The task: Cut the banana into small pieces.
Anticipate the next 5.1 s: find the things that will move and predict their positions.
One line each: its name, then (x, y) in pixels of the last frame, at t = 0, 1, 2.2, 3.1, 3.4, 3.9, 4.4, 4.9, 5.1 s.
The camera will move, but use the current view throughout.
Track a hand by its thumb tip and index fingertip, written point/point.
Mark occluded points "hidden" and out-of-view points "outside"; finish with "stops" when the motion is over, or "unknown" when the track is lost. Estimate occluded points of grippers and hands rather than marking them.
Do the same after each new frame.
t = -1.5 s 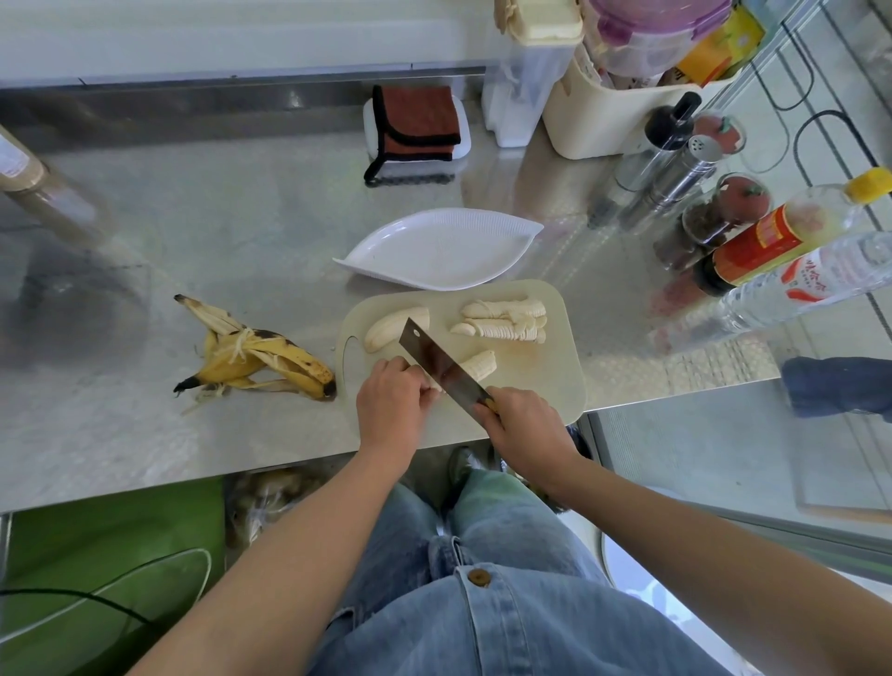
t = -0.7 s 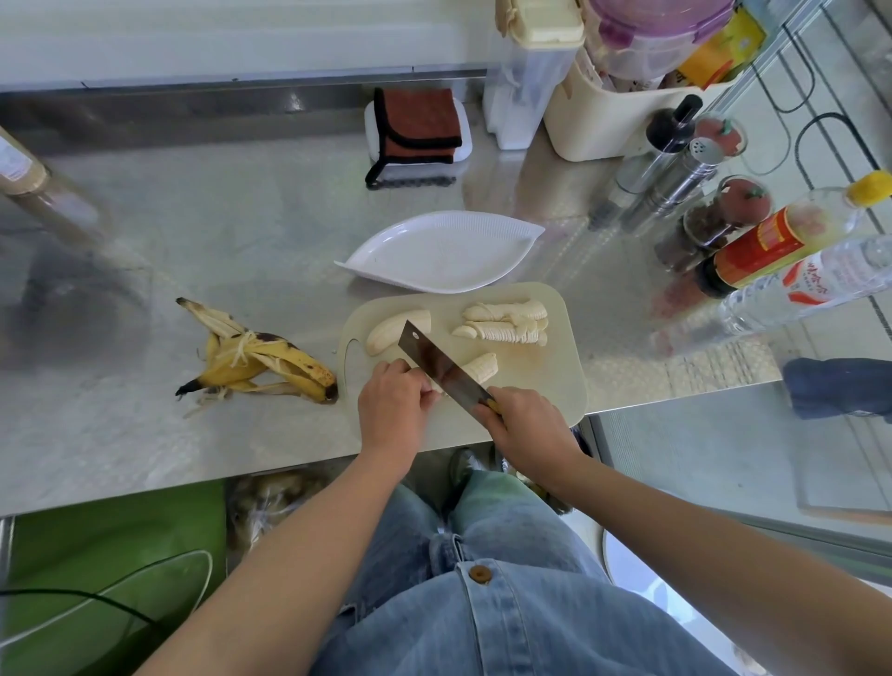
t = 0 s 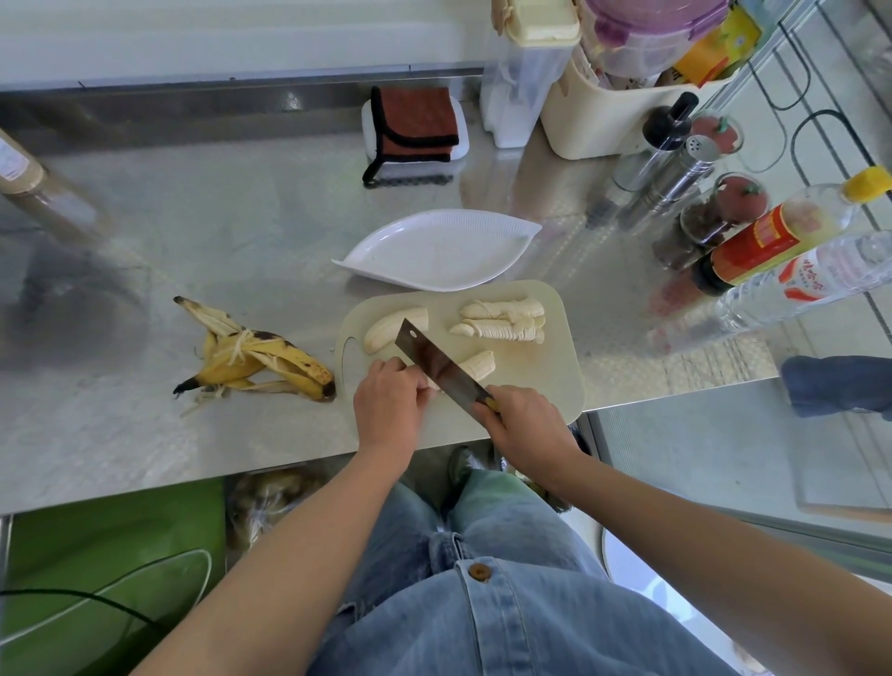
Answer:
kitchen knife with black handle: (460, 383) (461, 384) (505, 382) (490, 376) (493, 359) (522, 339) (504, 366) (478, 360) (466, 358)
peeled banana half: (470, 369) (469, 370) (446, 381) (464, 350) (467, 320) (501, 319) stops
left hand: (428, 391)/(422, 390) (425, 388)/(421, 386) (393, 379)/(393, 369) (396, 329)/(387, 316) (395, 332)/(387, 317) (389, 306)/(384, 339) (448, 339)/(479, 353) (439, 347)/(472, 361) (438, 345)/(470, 359)
right hand: (475, 401)/(497, 420) (475, 401)/(496, 420) (519, 397)/(541, 406) (507, 385)/(514, 378) (503, 364)/(508, 358) (531, 350)/(520, 336) (527, 394)/(514, 354) (493, 372)/(462, 348) (494, 360)/(462, 340)

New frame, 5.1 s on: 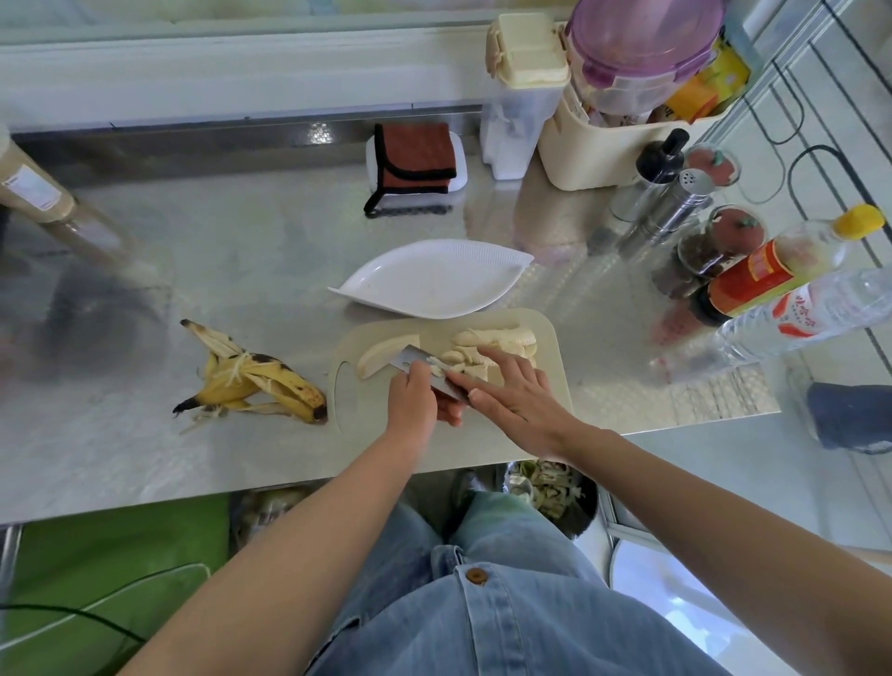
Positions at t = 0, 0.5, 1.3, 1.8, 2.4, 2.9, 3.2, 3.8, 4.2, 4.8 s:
kitchen knife with black handle: (453, 386) (473, 408) (472, 412) (470, 408) (462, 399) (496, 362) (498, 382) (492, 395) (493, 379) (503, 371)
left hand: (425, 372)/(457, 387) (424, 374)/(459, 387) (416, 376)/(446, 392) (405, 375)/(434, 389) (397, 373)/(425, 383) (398, 357)/(388, 340) (393, 364)/(392, 334) (384, 363)/(382, 343) (386, 370)/(382, 346) (393, 368)/(372, 351)
right hand: (475, 390)/(448, 368) (464, 385)/(434, 367) (472, 377)/(451, 360) (490, 385)/(462, 374) (471, 406)/(466, 361) (509, 383)/(506, 393) (520, 395)/(522, 405) (516, 394)/(508, 392) (515, 378)/(510, 375) (527, 380)/(526, 389)

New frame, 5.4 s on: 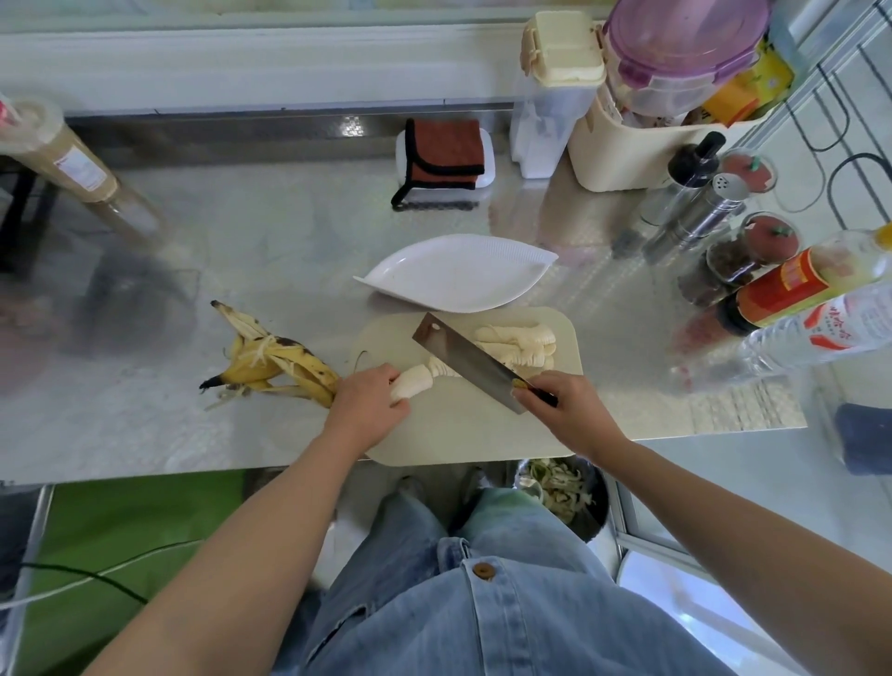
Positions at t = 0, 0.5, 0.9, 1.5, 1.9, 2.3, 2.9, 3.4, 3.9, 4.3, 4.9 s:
kitchen knife with black handle: (495, 378) (505, 407) (500, 418) (475, 415) (476, 399) (513, 414) (531, 399) (507, 367) (499, 366) (497, 364) (511, 424)
peeled banana half: (449, 368) (449, 368) (449, 368) (449, 368) (449, 368) (449, 368) (449, 368) (458, 357) (457, 350) stops
curved peeled banana half: (406, 385) (419, 405) (430, 407) (427, 408) (432, 410) (455, 410) (442, 411) (443, 410) (444, 410) (444, 410) (453, 405)
left hand: (409, 396)/(397, 378) (420, 415)/(417, 389) (432, 413)/(417, 395) (431, 420)/(418, 398) (428, 422)/(431, 396) (445, 425)/(453, 400) (432, 428)/(418, 408) (436, 422)/(420, 411) (434, 423)/(418, 414) (435, 426)/(420, 412) (451, 416)/(434, 402)
right hand: (516, 389)/(531, 412) (528, 415)/(534, 428) (519, 433)/(538, 454) (494, 432)/(510, 440) (495, 418)/(512, 428) (529, 438)/(542, 448) (555, 404)/(546, 397) (533, 367)/(532, 363) (520, 360)/(525, 362) (515, 365)/(526, 374) (529, 450)/(541, 465)

